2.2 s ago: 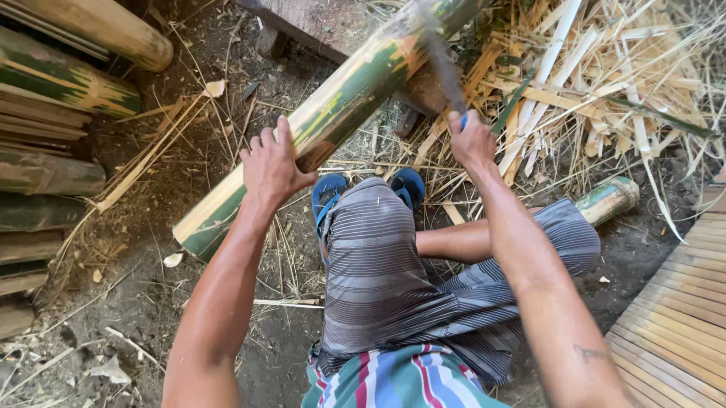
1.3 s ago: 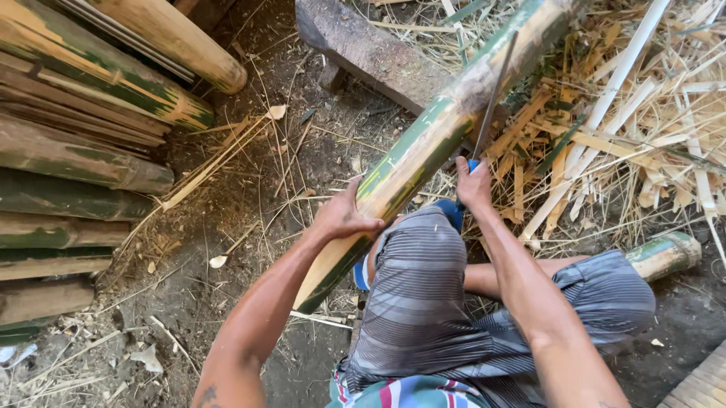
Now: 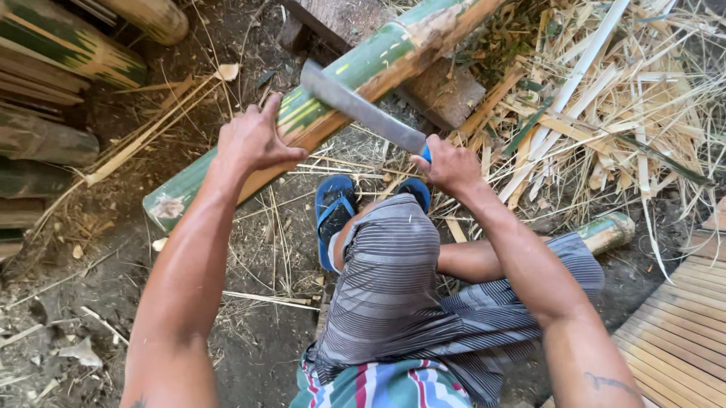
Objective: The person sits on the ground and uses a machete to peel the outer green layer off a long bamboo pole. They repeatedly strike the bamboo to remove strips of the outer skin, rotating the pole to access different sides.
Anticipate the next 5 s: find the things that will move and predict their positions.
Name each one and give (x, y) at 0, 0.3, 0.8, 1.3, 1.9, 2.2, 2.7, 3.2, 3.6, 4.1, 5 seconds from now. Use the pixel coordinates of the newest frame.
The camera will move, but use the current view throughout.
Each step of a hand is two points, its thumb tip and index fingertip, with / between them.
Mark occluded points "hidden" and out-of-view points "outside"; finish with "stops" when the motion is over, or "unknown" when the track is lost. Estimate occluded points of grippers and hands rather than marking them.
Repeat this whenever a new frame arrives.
long green bamboo pole: (369, 68) (373, 67) (372, 65) (367, 69) (379, 75) (381, 76) (381, 71) (389, 79) stops
machete with blue handle: (372, 117) (394, 103) (392, 106) (412, 89) (413, 95) (476, 67) (419, 104) (364, 139) (419, 110) (434, 103) (435, 84)
left hand: (302, 159)/(276, 99) (302, 159)/(276, 97) (300, 153)/(274, 98) (300, 157)/(275, 98) (305, 173)/(281, 105) (307, 173)/(284, 102) (304, 171)/(283, 107) (313, 180)/(287, 109) (314, 178)/(289, 109) (320, 187)/(295, 114) (319, 177)/(287, 107)
right hand: (412, 154)/(434, 150) (429, 149)/(448, 151) (421, 144)/(440, 148) (436, 137)/(450, 144) (428, 151)/(444, 155) (465, 113)/(471, 130) (448, 144)/(463, 153) (410, 175)/(429, 173) (451, 145)/(465, 153) (452, 133)/(464, 141) (448, 140)/(460, 146)

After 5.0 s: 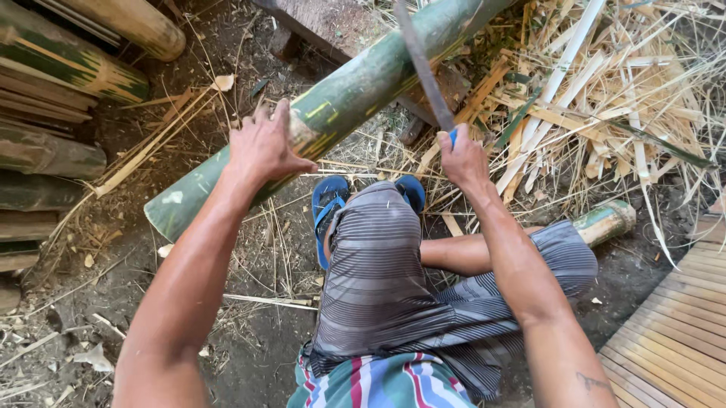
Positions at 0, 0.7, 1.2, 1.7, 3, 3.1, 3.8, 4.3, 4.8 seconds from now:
long green bamboo pole: (380, 73) (386, 69) (388, 66) (386, 68) (392, 80) (401, 81) (397, 87) stops
machete with blue handle: (427, 77) (459, 60) (455, 61) (411, 88) (454, 78) (474, 69) (475, 70) (438, 84) (424, 102)
left hand: (314, 172)/(281, 104) (312, 164)/(281, 105) (312, 166)/(282, 110) (305, 162)/(279, 109) (326, 183)/(296, 112) (327, 185)/(298, 115) (329, 187)/(304, 120) (326, 182)/(307, 122) (319, 175)/(312, 129)
right hand: (441, 132)/(454, 137) (462, 97)/(472, 112) (460, 106)/(467, 122) (435, 138)/(446, 148) (467, 116)/(468, 136) (484, 108)/(485, 127) (485, 118)/(488, 138) (462, 130)/(474, 141) (458, 142)/(470, 156)

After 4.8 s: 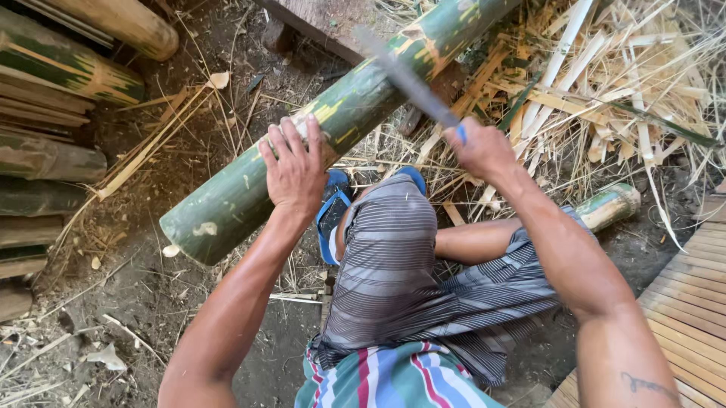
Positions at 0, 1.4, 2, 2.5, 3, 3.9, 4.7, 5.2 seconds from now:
long green bamboo pole: (383, 79) (397, 67) (385, 41) (380, 37) (378, 45) (356, 124) (327, 137) (327, 150)
machete with blue handle: (417, 91) (456, 75) (460, 107) (458, 106) (449, 102) (448, 104) (474, 112) (462, 132)
left hand: (316, 169)/(306, 123) (326, 175)/(301, 108) (316, 140)/(285, 66) (404, 67)/outside (393, 63)/outside (348, 166)/(324, 102) (328, 166)/(311, 110) (335, 185)/(313, 134)
right hand: (453, 129)/(466, 142) (463, 117)/(463, 134) (438, 150)/(441, 164) (433, 153)/(439, 166) (430, 153)/(435, 163) (435, 152)/(443, 162) (452, 161)/(457, 176) (451, 148)/(457, 160)

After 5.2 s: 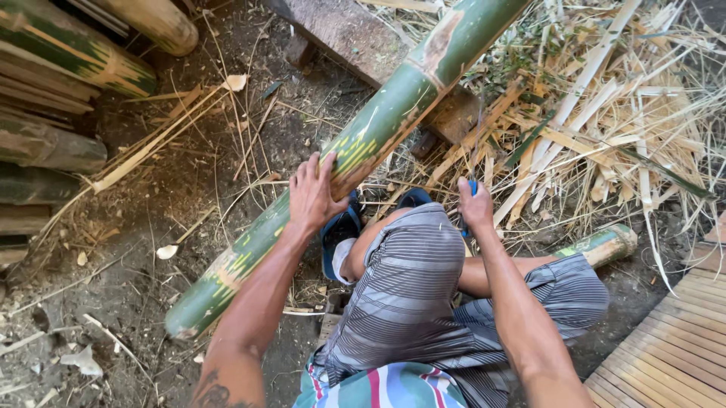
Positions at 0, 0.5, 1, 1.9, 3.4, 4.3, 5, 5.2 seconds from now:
long green bamboo pole: (343, 168) (343, 168) (340, 171) (339, 166) (339, 162) (337, 157) (331, 157) (330, 155)
machete with blue handle: (474, 164) (419, 120) (398, 161) (412, 124) (428, 119) (413, 141) (463, 82) (423, 101)
left hand: (345, 204)/(331, 150) (352, 199)/(315, 151) (349, 199)/(314, 151) (344, 193)/(310, 148) (339, 188)/(309, 144) (335, 184)/(314, 143) (327, 179)/(313, 142) (325, 177)/(310, 141)
right hand: (462, 178)/(466, 191) (444, 169)/(467, 168) (443, 186)/(469, 179) (448, 161)/(470, 167) (463, 159)/(485, 166) (455, 158)/(477, 159) (471, 117)/(485, 130) (454, 129)/(474, 134)

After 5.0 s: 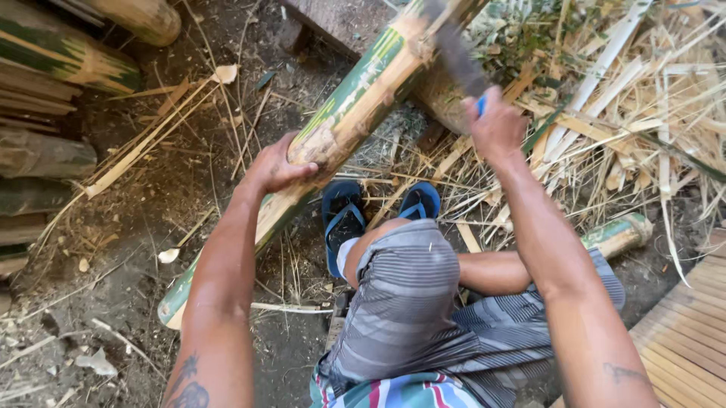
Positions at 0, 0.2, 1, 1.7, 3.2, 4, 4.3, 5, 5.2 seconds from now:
long green bamboo pole: (320, 147) (319, 145) (327, 139) (325, 135) (332, 133) stops
machete with blue handle: (458, 59) (416, 82) (367, 121) (553, 0) (423, 78) (425, 72) (416, 80) (516, 14) (573, 16)
left hand: (316, 171)/(301, 132) (314, 169)/(298, 131) (334, 171)/(292, 120) (333, 171)/(292, 122) (339, 167)/(297, 118) stops
right hand: (468, 98)/(484, 111) (450, 111)/(472, 116) (417, 152)/(443, 145) (537, 13)/(559, 26) (459, 118)/(486, 119) (458, 113)/(484, 118) (457, 116)/(483, 121) (519, 51)/(545, 57) (548, 37)/(548, 55)

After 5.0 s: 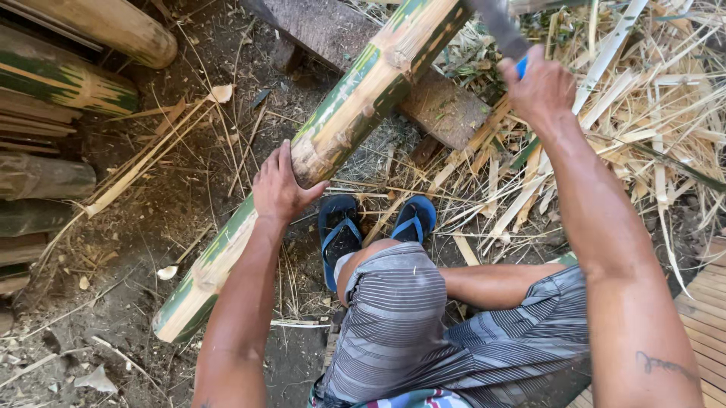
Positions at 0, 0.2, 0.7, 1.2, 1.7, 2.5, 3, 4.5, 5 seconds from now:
long green bamboo pole: (318, 152) (318, 153) (325, 163) (342, 190) (339, 188) (338, 192) (334, 194) (347, 195) (346, 190)
machete with blue handle: (501, 27) (559, 27) (481, 83) (474, 110) (407, 157) (419, 146) (421, 130) (486, 98) (555, 64)
left hand: (326, 187)/(283, 140) (325, 186)/(283, 139) (338, 198)/(293, 153) (345, 222)/(315, 164) (341, 222)/(313, 163) (347, 221)/(313, 167) (347, 224)/(310, 172) (359, 223)/(323, 174) (356, 221)/(320, 172)
right hand: (506, 65)/(533, 69) (534, 50)/(535, 67) (478, 153)/(501, 151) (483, 173)/(502, 178) (452, 187)/(478, 183) (454, 176)/(487, 170) (452, 175)/(481, 173) (508, 139)/(531, 155) (522, 116)/(535, 119)

